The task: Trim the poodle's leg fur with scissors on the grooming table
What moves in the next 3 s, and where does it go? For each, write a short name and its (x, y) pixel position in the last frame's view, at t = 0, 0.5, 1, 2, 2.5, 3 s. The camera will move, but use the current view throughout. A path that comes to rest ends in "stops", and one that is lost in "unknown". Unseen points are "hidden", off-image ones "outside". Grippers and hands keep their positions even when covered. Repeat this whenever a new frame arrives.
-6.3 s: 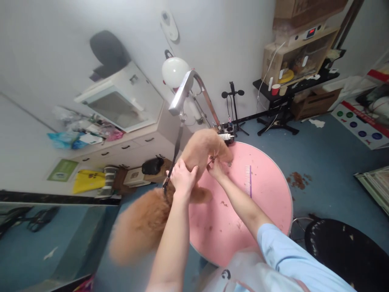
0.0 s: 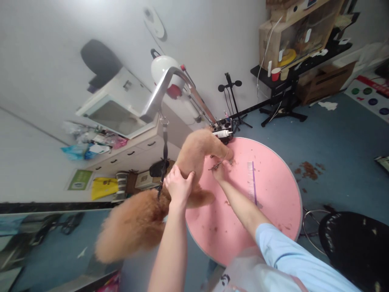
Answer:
metal grooming scissors: hidden (215, 166) (217, 161) (221, 157) (223, 159) (226, 159)

